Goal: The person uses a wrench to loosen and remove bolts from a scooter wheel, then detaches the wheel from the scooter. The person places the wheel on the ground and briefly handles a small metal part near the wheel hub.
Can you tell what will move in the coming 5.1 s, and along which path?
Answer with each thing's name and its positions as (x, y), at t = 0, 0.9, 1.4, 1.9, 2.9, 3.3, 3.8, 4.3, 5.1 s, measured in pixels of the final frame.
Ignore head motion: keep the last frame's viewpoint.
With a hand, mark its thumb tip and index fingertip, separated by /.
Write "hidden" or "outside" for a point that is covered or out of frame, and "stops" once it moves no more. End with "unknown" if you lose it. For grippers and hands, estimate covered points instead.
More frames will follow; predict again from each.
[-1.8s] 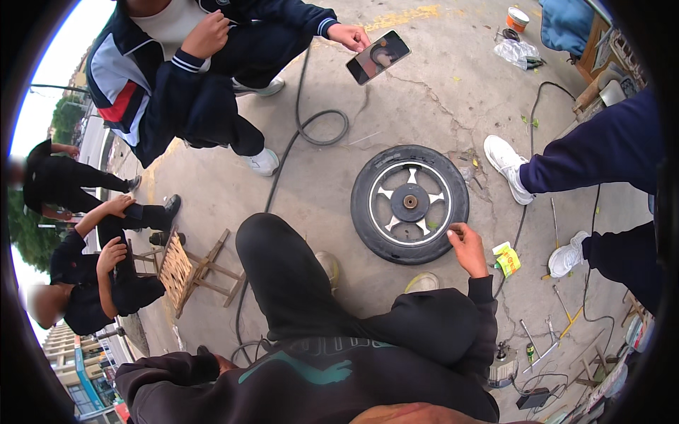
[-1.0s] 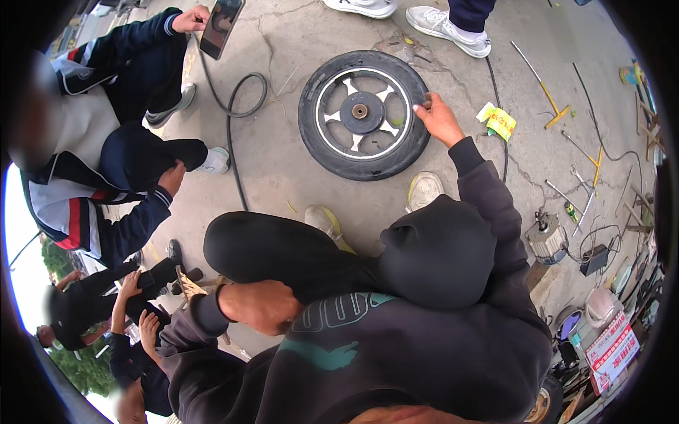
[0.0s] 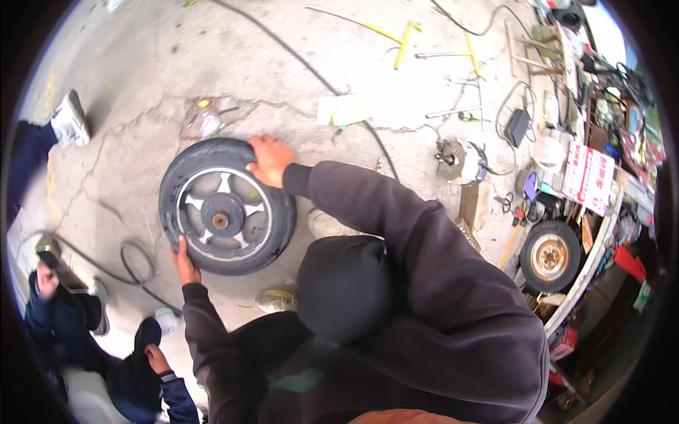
scooter wheel with black tire: (226, 208) (184, 204) (183, 208) (193, 213) (180, 220) (185, 238) (183, 241) (184, 247) (190, 249)
left hand: (181, 235)/(179, 230) (170, 258)/(120, 243) (159, 241)/(115, 225) (173, 280)/(127, 243) (173, 257)/(119, 230) (186, 259)/(134, 235) (184, 254)/(135, 232) (185, 263)/(139, 239) (187, 261)/(145, 244)
right hand: (251, 166)/(253, 145) (216, 142)/(225, 96) (150, 291)/(120, 274) (176, 272)/(146, 248) (165, 234)/(123, 223) (181, 233)/(129, 230) (191, 236)/(135, 230) (183, 244)/(141, 238) (188, 249)/(145, 244)

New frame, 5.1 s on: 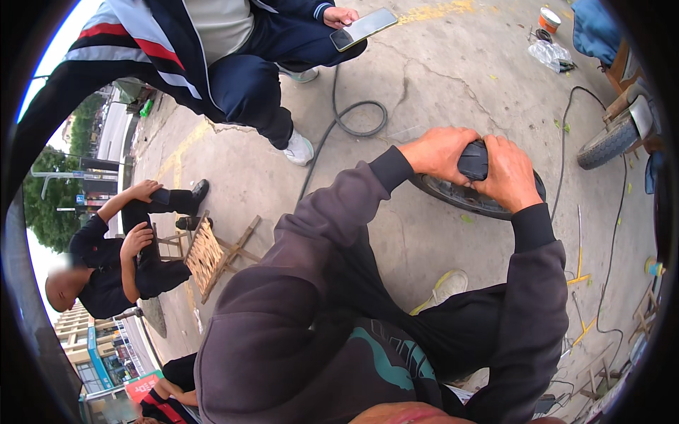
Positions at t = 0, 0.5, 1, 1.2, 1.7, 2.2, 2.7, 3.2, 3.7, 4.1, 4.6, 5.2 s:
left hand: (466, 180)/(473, 146) (464, 180)/(475, 140) (464, 180)/(474, 141) (462, 183)/(476, 142) (419, 67)/(370, 42) (413, 66)/(371, 48) (404, 61)/(376, 48) (393, 61)/(370, 48) (397, 60)/(371, 48) (397, 60)/(373, 47) (449, 86)/(412, 38) (402, 55)/(366, 33)

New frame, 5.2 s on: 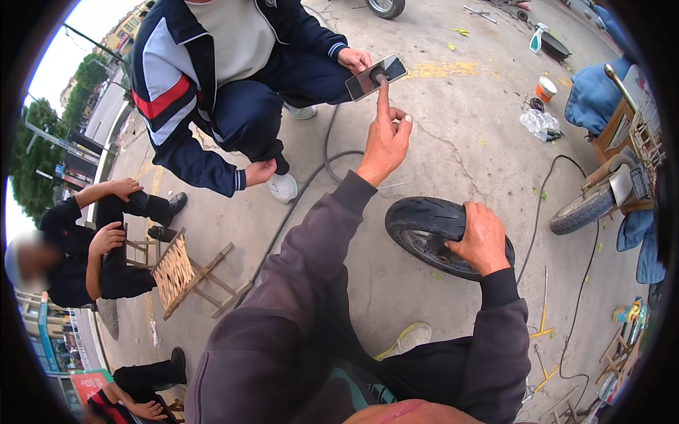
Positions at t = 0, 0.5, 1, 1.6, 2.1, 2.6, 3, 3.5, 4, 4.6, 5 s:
left hand: (407, 118)/(377, 88) (463, 190)/(452, 192) (462, 182)/(451, 187) (450, 159)/(443, 167) (450, 158)/(442, 165) (452, 158)/(444, 165) (450, 157)/(442, 164) (449, 155)/(441, 162) (415, 118)/(400, 104) (441, 243)/(465, 193) (439, 246)/(452, 212)

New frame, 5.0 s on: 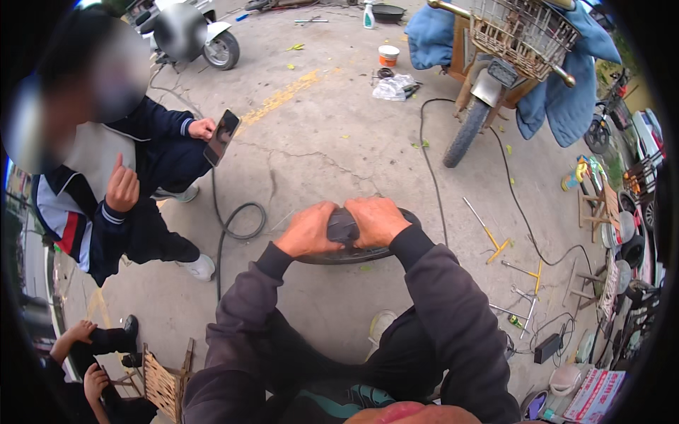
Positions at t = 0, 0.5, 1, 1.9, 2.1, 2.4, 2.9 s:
scooter wheel with black tire: (348, 234) (346, 225) (329, 224) (333, 232) stops
left hand: (341, 245)/(336, 211) (338, 229)/(325, 198) (334, 265)/(346, 250) (334, 285)/(333, 281) (354, 301)/(356, 281) (299, 334)/(278, 298) (128, 339)/(127, 313)
right hand: (359, 239)/(355, 213) (353, 223)/(345, 193) (331, 331)/(330, 321) (318, 273)/(323, 249) (373, 301)/(383, 284) (436, 382)/(429, 380) outside

